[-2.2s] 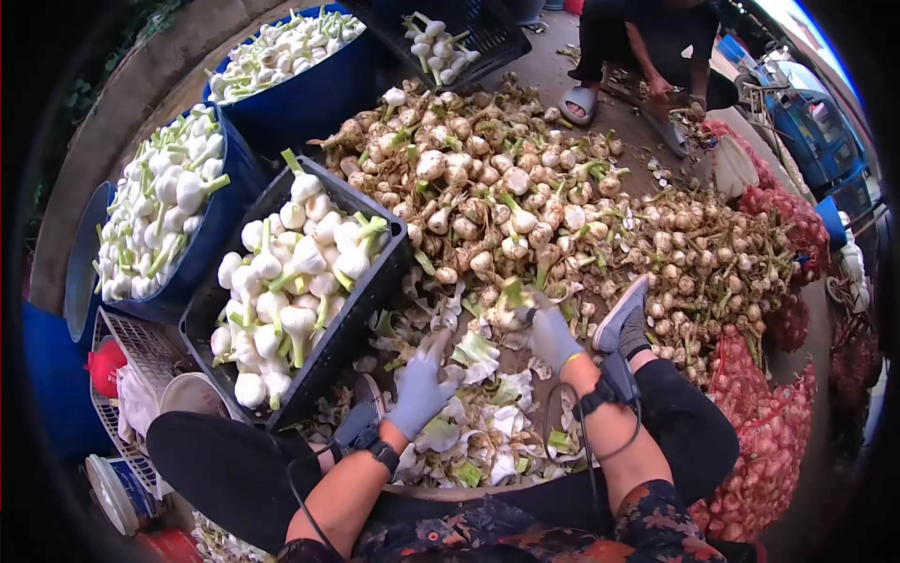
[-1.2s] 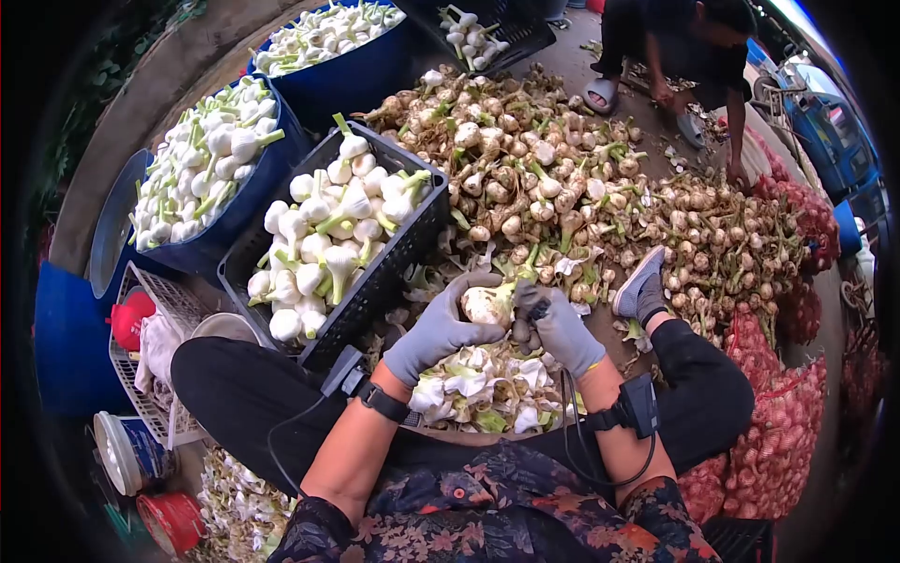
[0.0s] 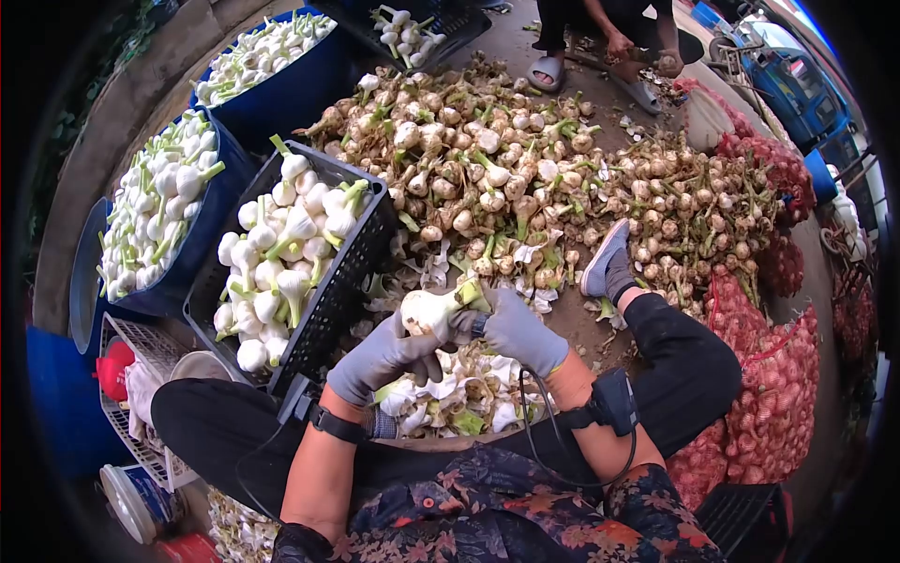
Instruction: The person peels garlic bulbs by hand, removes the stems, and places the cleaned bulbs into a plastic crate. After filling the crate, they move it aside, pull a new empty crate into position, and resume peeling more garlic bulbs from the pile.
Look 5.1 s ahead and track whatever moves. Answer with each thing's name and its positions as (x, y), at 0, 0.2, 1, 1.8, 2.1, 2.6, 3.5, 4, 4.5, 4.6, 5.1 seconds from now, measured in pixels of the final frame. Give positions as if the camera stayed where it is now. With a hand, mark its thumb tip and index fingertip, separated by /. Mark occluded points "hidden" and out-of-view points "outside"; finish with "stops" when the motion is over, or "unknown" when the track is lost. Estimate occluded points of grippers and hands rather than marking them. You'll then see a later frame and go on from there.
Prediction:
garlic bulb with green stem: (429, 312) (426, 315) (384, 298) (418, 305) (403, 296) (255, 245) stops
left hand: (435, 329)/(450, 305) (403, 292)/(410, 291) (351, 280)/(381, 275) (375, 283)/(404, 281) (363, 283)/(391, 270) (399, 286)/(407, 277) (451, 286)/(459, 288) (449, 298)/(449, 287) (422, 339)/(427, 322) (423, 327)/(423, 314) (435, 321)/(432, 310)
right hand: (457, 317)/(450, 297) (455, 327)/(448, 323) (455, 454)/(437, 449) (441, 314)/(438, 295) (450, 335)/(437, 325) (444, 303)/(441, 278) (460, 272)/(428, 289) (448, 284)/(428, 284) (504, 240)/(511, 242) (517, 242)/(522, 245) (518, 231)/(520, 231)

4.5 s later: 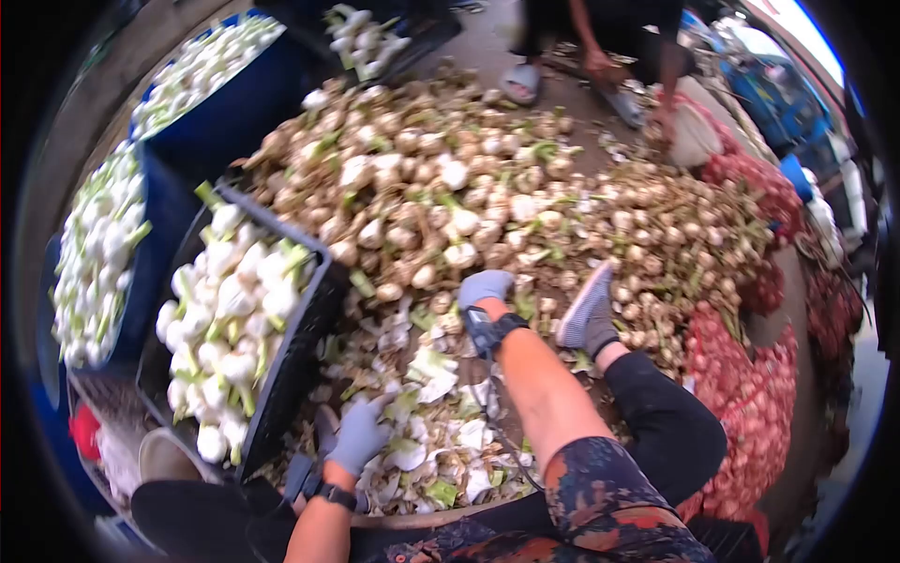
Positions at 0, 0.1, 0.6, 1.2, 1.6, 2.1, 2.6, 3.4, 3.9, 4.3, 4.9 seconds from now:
garlic bulb with green stem: hidden hidden hidden hidden hidden (433, 339) (413, 397) (382, 366) (370, 389) (280, 366) (290, 347)
left hand: (386, 419)/(390, 398) (386, 409)/(385, 391) (398, 405)/(395, 389) (393, 404)/(389, 385) (392, 398)/(391, 384) (406, 402)/(386, 347) (425, 481)/(392, 412) (390, 436)/(386, 400) (366, 433)/(382, 415) (242, 431)/(267, 397) (230, 409)/(261, 380)
right hand: (473, 293)/(479, 292) (487, 298)/(493, 298) (489, 289)/(491, 286) (505, 299)/(496, 273) (462, 284)/(475, 263) (462, 357)/(443, 343) (432, 451)/(420, 454) (431, 423)/(426, 413) (430, 443)/(425, 433) (456, 462)/(448, 448) (548, 560)/(547, 549)

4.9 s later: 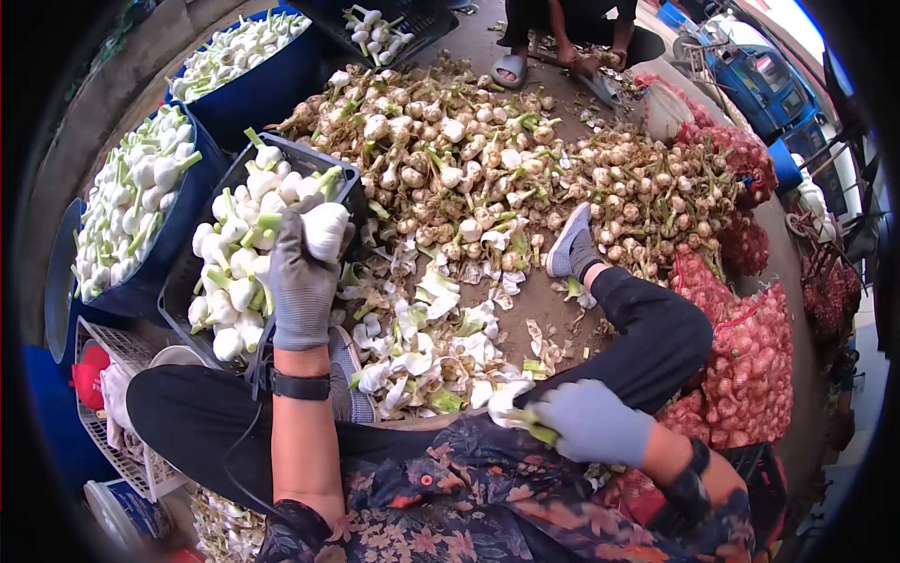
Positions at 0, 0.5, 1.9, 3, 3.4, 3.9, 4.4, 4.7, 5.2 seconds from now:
garlic bulb with green stem: (323, 229) (364, 229) (227, 257) stops
garlic bulb with green stem: hidden hidden (504, 171) (412, 299) (406, 287) (410, 294) (350, 285) (259, 268) (350, 278)
left hand: (286, 215)/(316, 198) (322, 209)/(347, 198) (418, 227)/(399, 205) (438, 316)/(421, 264) (392, 271)/(425, 283) (416, 296)/(405, 277) (319, 265)/(345, 257) (236, 252)/(238, 247) (347, 258)/(337, 269)
right hand: (558, 426)/(555, 414) (729, 349)/(735, 342) (528, 186)/(516, 174) (444, 284)/(437, 304) (442, 292)/(439, 281) (431, 326)/(412, 320) (447, 373)/(440, 374) (456, 354)/(447, 344) (375, 290)/(373, 252)

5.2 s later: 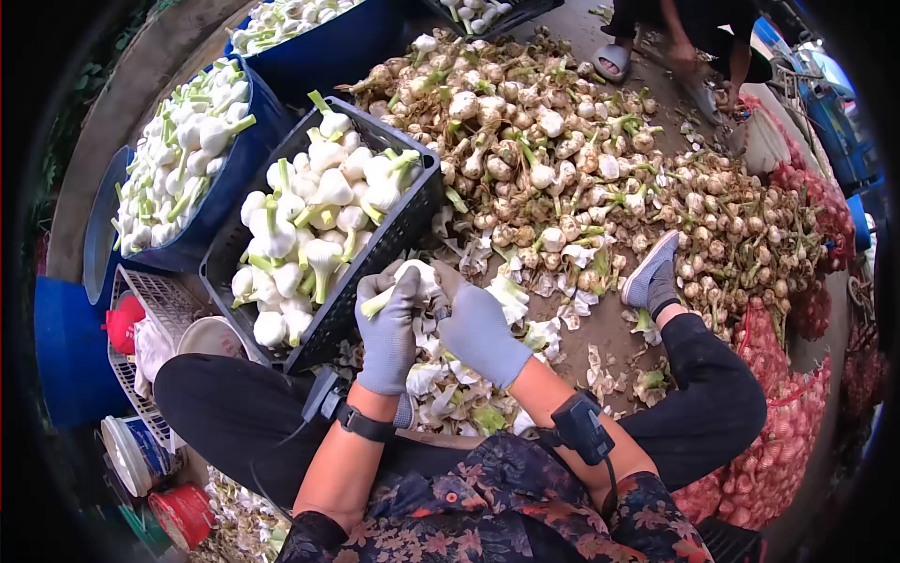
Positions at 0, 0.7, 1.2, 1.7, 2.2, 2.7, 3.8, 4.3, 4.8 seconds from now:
garlic bulb with green stem: (413, 280) (231, 266) stops
garlic bulb with green stem: hidden hidden (471, 285) (470, 330) (461, 309) (468, 321) (467, 336) (455, 324) hidden
left hand: (414, 274)/(400, 282) (351, 240)/(373, 231) (475, 309)/(467, 262) (469, 350)/(473, 305) (450, 316)/(474, 305) (473, 344)/(469, 297) (489, 349)/(481, 305) (475, 330)/(475, 305) (284, 17)/(324, 9)
right hand: (440, 311)/(445, 266) (534, 177)/(540, 160) (494, 272)/(486, 285) (495, 332)/(485, 344) (489, 322)/(481, 312) (496, 323)/(487, 316) (496, 341)/(485, 314) (503, 321)/(506, 313) (493, 332)/(499, 328)

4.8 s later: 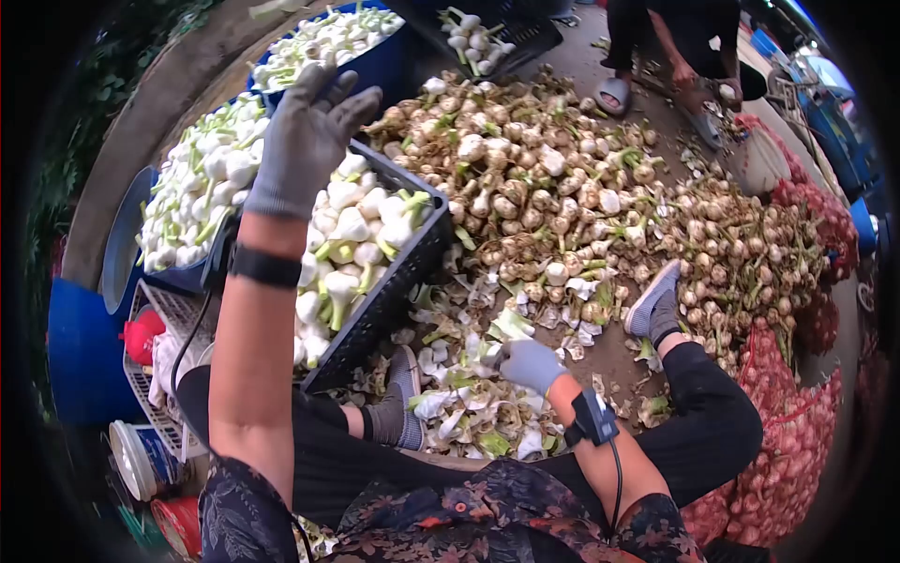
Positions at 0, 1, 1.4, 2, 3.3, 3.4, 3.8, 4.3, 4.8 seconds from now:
garlic bulb with green stem: hidden (475, 344) (471, 352) (453, 329) (457, 346) (454, 345) (461, 363) (447, 332) (457, 352)
left hand: (308, 74)/(342, 65) (488, 373)/(490, 319) (482, 377)/(487, 327) (437, 321)/(464, 315) (441, 317)/(440, 304) (448, 322)/(451, 312) (456, 331)/(471, 346) (426, 308)/(458, 306) (461, 331)/(455, 302)
right hand: (497, 360)/(504, 357) (501, 340)/(488, 343) (497, 348)/(483, 358) (508, 351)/(505, 341) (479, 365)/(474, 368) (476, 366)/(473, 370) (518, 352)/(519, 342) (462, 349)/(466, 338) (506, 344)/(494, 324)

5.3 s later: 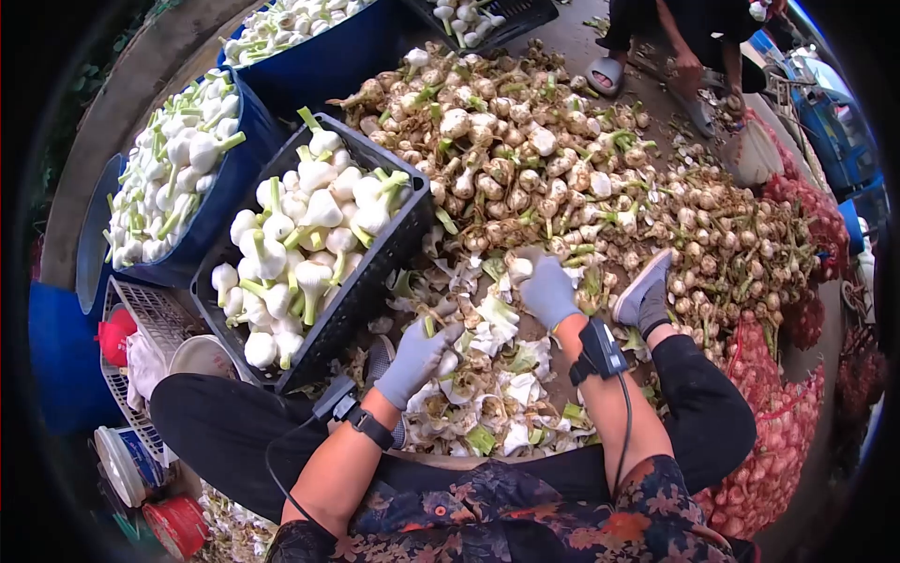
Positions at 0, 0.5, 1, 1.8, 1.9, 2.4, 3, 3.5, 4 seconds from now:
garlic bulb with green stem: (444, 360) (446, 409) (448, 401) (437, 380) (427, 359) (434, 381) (473, 400) (479, 396) (463, 120)
garlic bulb with green stem: (520, 269) (473, 362) (473, 354) (462, 332) (458, 334) (469, 358) (520, 357) (756, 126) (478, 103)
left hand: (458, 325)/(454, 308) (480, 393)/(487, 338) (483, 383)/(484, 320) (462, 347)/(461, 325) (439, 321)/(442, 307) (452, 351)/(460, 327) (492, 358)/(501, 317) unknown
right hand: (527, 276)/(521, 255) (500, 354)/(489, 362) (499, 341)/(490, 365) (501, 342)/(498, 331) (481, 360)/(475, 353) (529, 333)/(536, 314) (580, 314)/(579, 313) (651, 385)/(658, 345) (739, 248)/(733, 235)

